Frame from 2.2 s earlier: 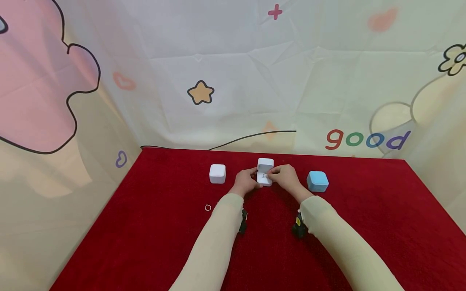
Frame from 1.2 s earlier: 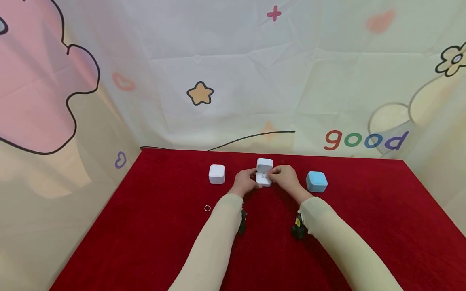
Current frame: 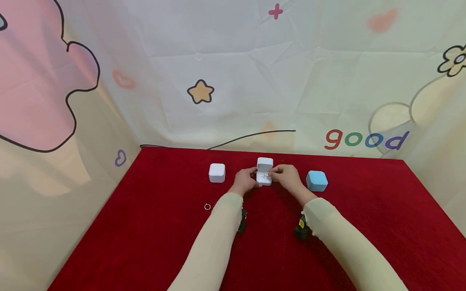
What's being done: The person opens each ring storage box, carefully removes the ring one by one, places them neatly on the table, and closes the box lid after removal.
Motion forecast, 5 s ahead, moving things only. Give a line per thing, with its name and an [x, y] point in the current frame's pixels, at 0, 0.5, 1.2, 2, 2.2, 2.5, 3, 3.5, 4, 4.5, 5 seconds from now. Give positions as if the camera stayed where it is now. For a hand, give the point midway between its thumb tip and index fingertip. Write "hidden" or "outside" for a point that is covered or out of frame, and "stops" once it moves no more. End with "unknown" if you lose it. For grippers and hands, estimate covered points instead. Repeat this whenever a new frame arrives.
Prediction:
silver ring: [266, 174] [266, 174] [267, 175] [267, 178] [268, 180] [269, 182] [268, 188] [268, 193] [266, 197] [265, 202] [263, 205]
right hand: [269, 171] [268, 171] [269, 173] [270, 176] [271, 178] [271, 180] [271, 185] [270, 189] [269, 194] [267, 198] [265, 200]

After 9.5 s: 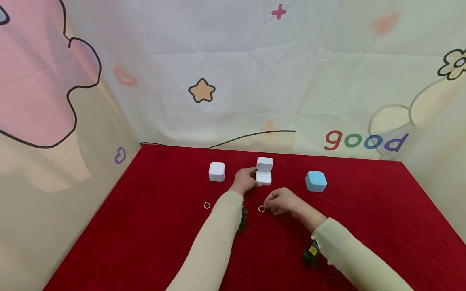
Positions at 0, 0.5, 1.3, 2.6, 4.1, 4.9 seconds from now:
right hand: [265, 202] [265, 200] [270, 187] [274, 165] [273, 159] [271, 160]

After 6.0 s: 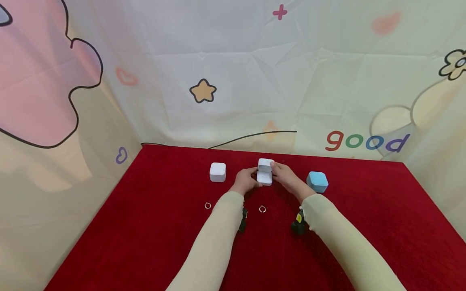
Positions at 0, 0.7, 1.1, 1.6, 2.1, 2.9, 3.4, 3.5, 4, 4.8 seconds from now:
right hand: [270, 161] [270, 163] [270, 164] [270, 165] [271, 165] [270, 167] [269, 169] stops

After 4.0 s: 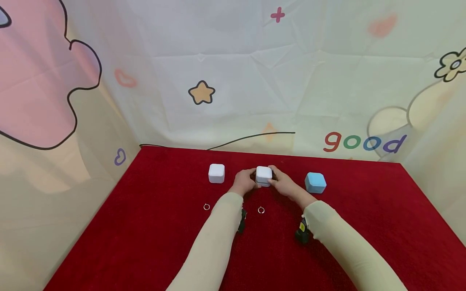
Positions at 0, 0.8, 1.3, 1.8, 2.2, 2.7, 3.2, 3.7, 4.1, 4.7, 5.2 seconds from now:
left hand: [259, 175] [260, 175] [260, 175] [260, 174] [259, 174] [258, 173] [256, 172] [256, 172] [260, 174] [268, 177] [279, 180]
right hand: [266, 172] [267, 173] [268, 173] [269, 173] [268, 172] [272, 173] [275, 173] [280, 173] [286, 176] [295, 180] [304, 181]

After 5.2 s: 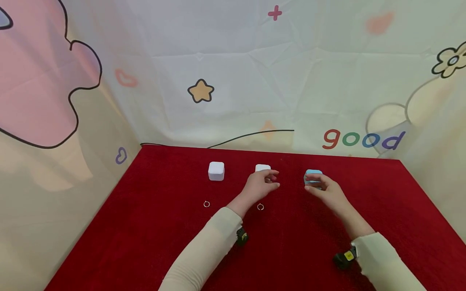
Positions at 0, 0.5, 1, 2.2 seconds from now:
left hand: [278, 177] [290, 177] [299, 176] [306, 181]
right hand: [303, 178] [312, 179] [318, 177] [318, 176]

